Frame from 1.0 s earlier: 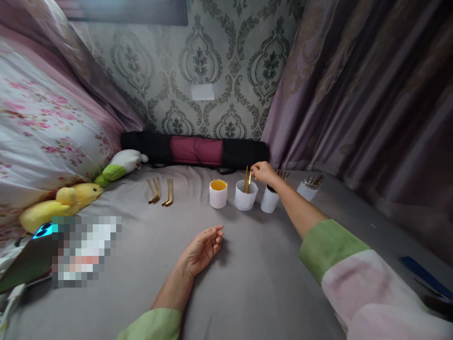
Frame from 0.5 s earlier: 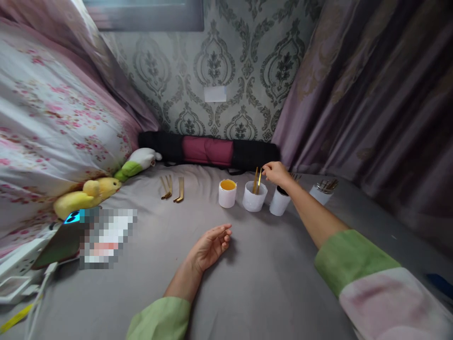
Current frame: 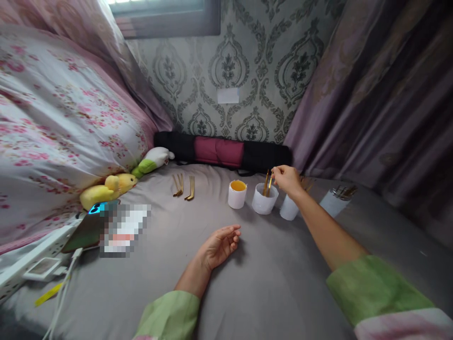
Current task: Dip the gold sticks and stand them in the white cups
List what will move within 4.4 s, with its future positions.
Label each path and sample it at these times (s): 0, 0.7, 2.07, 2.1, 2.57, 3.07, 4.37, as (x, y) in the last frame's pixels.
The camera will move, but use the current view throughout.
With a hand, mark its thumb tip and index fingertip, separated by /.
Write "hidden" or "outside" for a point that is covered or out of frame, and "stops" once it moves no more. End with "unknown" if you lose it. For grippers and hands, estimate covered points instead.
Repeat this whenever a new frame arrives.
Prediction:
left hand: (235, 229)/(239, 227) (235, 229)/(239, 227) (219, 209)/(218, 208) (218, 207)/(217, 208) (203, 200)/(202, 201) (192, 193)/(190, 193) (190, 196)/(189, 196)
right hand: (274, 169)/(271, 171) (256, 196)/(253, 201) (254, 217)/(249, 223) stops

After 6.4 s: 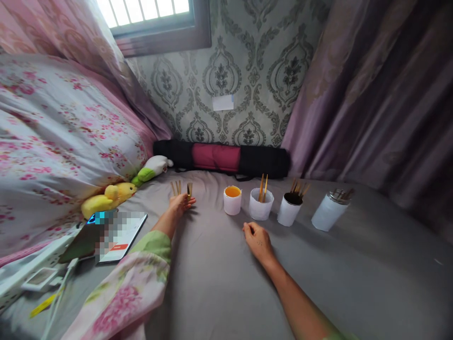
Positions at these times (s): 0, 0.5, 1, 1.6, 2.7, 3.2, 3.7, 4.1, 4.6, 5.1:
gold stick: (188, 194) (189, 193) (190, 194) (201, 200) (221, 207) (235, 210) (242, 214) (242, 222) (243, 223) (246, 222)
left hand: (189, 196)/(190, 196) (192, 197)/(192, 195) (197, 202)/(197, 198) (210, 213)/(209, 209) (226, 232)/(227, 224) (232, 237)/(236, 230) (233, 241)/(238, 236) (234, 242)/(240, 238) (234, 244)/(239, 241) (240, 251)/(241, 244)
right hand: (246, 224)/(243, 231) (246, 224)/(243, 230) (245, 225)/(243, 231) (245, 225)/(243, 231) (245, 225)/(242, 231) (245, 223)/(240, 227) (248, 216)/(239, 221) (243, 220)/(241, 222) (241, 224)/(241, 227) (244, 226)/(242, 228)

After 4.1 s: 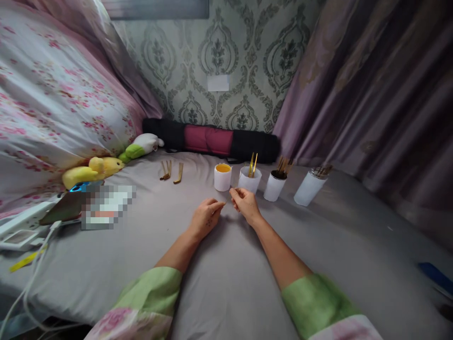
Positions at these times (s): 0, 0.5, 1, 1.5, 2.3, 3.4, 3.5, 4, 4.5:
gold stick: (231, 192) (232, 193) (235, 192) (234, 193) (232, 191) (239, 197) (239, 199) stops
left hand: (223, 209)/(229, 206) (223, 211)/(228, 210) (228, 216)/(229, 212) (224, 211)/(229, 209) (223, 211)/(228, 209) (230, 222)/(231, 216) (231, 223)/(233, 218) (234, 227)/(235, 222) (230, 227)/(234, 224)
right hand: (232, 189)/(230, 193) (230, 193)/(230, 197) (233, 195)/(231, 198) (233, 193)/(232, 197) (231, 192)/(228, 196) (248, 181)/(242, 187) (251, 180)/(245, 186) (257, 173)/(253, 181) (253, 171)/(251, 180)

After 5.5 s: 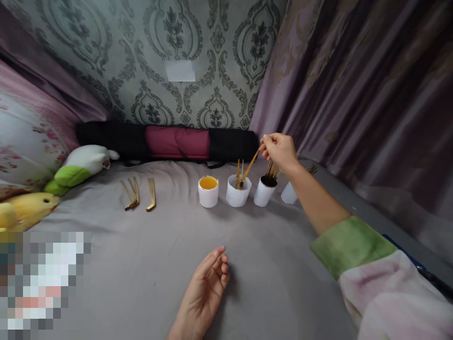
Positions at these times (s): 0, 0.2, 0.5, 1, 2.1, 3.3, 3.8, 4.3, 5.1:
gold stick: (250, 165) (247, 166) (242, 170) (238, 175) stops
left hand: (219, 256)/(223, 249) (219, 257)/(223, 249) (220, 255)/(223, 248) (220, 254)/(223, 248) (220, 254)/(223, 248) (220, 255)/(224, 249) (218, 254)/(223, 250) (218, 253)/(223, 248) (206, 242)/(206, 240)
right hand: (263, 134)/(260, 143) (255, 138)/(253, 145) (245, 147)/(243, 152) (238, 157)/(236, 162) (237, 160)/(234, 158) (243, 158)/(240, 159) (232, 182)/(229, 183) (220, 211)/(218, 215) (223, 216)/(222, 225)

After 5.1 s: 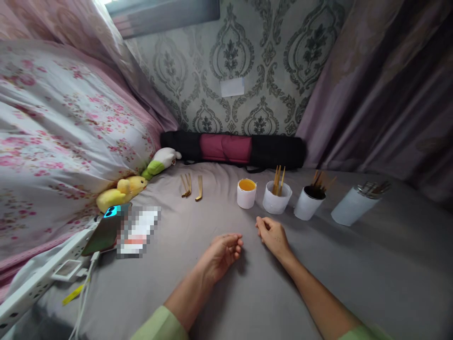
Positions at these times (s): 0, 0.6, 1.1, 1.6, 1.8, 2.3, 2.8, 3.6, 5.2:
left hand: (240, 237)/(241, 236) (207, 204)/(207, 203) (200, 198)/(201, 198) (201, 195)/(200, 196) (201, 196)/(200, 196) (200, 198)/(200, 197) (199, 198)/(200, 197) (200, 198)/(200, 197) (204, 193)/(203, 195)

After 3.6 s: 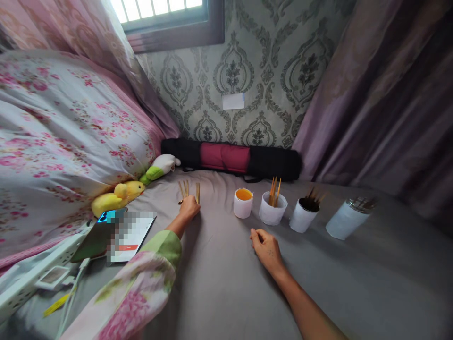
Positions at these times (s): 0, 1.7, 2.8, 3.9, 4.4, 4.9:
gold stick: (196, 195) (197, 195) (208, 205) (223, 211) (230, 212) (238, 210)
left hand: (197, 206)/(197, 205) (201, 201)/(200, 202) (215, 214)/(215, 211) (233, 237)/(233, 230) (233, 243)/(236, 234) (234, 247)/(239, 236)

